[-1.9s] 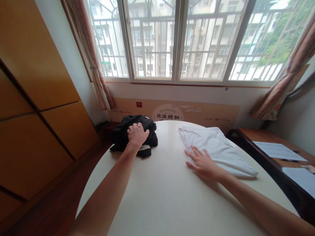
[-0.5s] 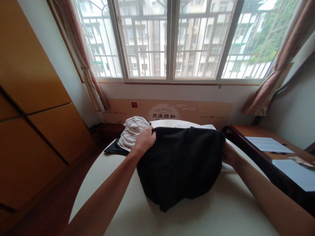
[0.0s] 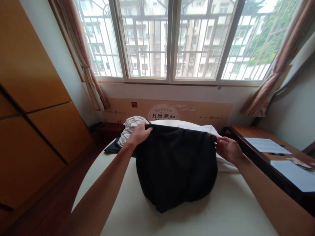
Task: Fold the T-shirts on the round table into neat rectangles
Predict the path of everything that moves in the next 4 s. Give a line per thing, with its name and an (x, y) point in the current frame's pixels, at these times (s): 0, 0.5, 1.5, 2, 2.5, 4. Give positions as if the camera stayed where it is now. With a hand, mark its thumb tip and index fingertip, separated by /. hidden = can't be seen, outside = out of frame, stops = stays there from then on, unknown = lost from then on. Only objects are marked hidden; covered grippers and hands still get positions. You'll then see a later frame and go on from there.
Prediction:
black T-shirt with pink lettering: (176, 165) (172, 165) (170, 140) (176, 160) (186, 168) (173, 180)
left hand: (152, 128)/(150, 129) (146, 125)/(142, 121) (162, 142)/(166, 141) (166, 130)/(165, 133) (179, 180)/(178, 165) (159, 132)/(153, 141)
right hand: (216, 137)/(209, 133) (197, 150)/(195, 138) (184, 158)/(180, 142) (203, 140)/(200, 141) (196, 146)/(199, 152) (192, 148)/(190, 152)

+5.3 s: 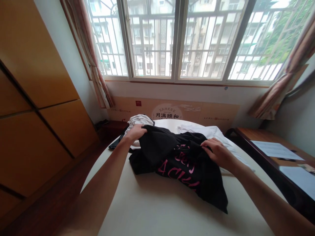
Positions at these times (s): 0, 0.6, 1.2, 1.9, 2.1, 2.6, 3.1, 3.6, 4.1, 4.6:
black T-shirt with pink lettering: (178, 161) (178, 159) (178, 160) (176, 154) (175, 153) (174, 148) (174, 149) (177, 145) (177, 154) (179, 170)
right hand: (203, 148)/(200, 149) (211, 139)/(205, 133) (194, 132)/(193, 133) (183, 132)/(185, 127) (181, 148)/(179, 141) (198, 163)/(191, 159) (204, 150)/(204, 147) (184, 173)/(183, 155) (215, 151)/(212, 153) (230, 195)/(217, 192)

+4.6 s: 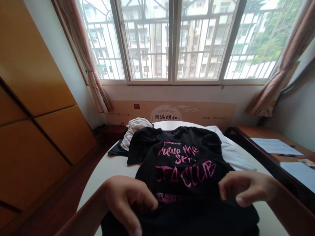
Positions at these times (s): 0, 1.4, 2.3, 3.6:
left hand: outside/(142, 226) (134, 122)/(131, 119) (159, 130)/(156, 128) (164, 157)/(166, 151)
right hand: (234, 198)/(221, 195) (221, 127)/(221, 129) (180, 131)/(180, 127) (177, 148)/(178, 140)

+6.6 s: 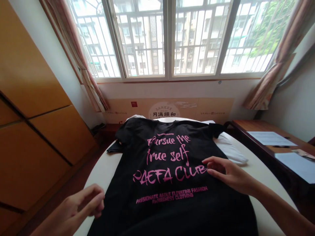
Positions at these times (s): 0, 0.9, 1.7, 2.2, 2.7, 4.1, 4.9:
left hand: (110, 191)/(105, 200) (135, 134)/(134, 129) (134, 136)/(134, 130) (138, 136)/(133, 130) (136, 136)/(131, 130) (247, 214)/(254, 202) (153, 131)/(147, 124)
right hand: (207, 168)/(203, 162) (225, 133)/(226, 138) (206, 121)/(208, 118) (189, 140)/(191, 134) (207, 140)/(212, 133) (197, 154)/(196, 143) (182, 142)/(187, 133)

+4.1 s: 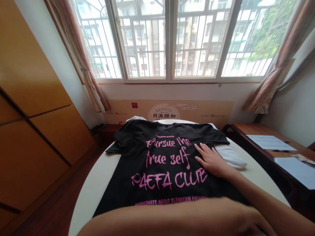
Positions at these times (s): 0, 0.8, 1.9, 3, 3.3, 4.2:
left hand: (244, 220)/(252, 208) (153, 133)/(147, 126) (158, 133)/(154, 129) (158, 133)/(153, 129) (157, 133)/(153, 129) (155, 132)/(151, 126)
right hand: (196, 158)/(195, 146) (181, 145)/(186, 136) (215, 131)/(219, 131) unknown

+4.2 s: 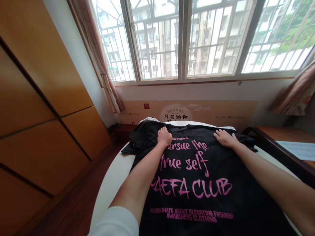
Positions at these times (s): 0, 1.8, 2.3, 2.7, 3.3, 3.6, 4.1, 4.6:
left hand: (168, 132)/(164, 127) (128, 136)/(125, 129) (130, 135)/(124, 134) (152, 117)/(150, 110) (189, 141)/(185, 132) (177, 155)/(174, 149) (163, 126)/(165, 124) (159, 122)/(157, 119)
right hand: (213, 133)/(214, 131) (218, 132)/(219, 129) (218, 132)/(220, 130) (218, 132)/(220, 130) (219, 133)/(220, 130) (198, 132)/(199, 129) (184, 133)/(185, 133) (182, 127)/(183, 127)

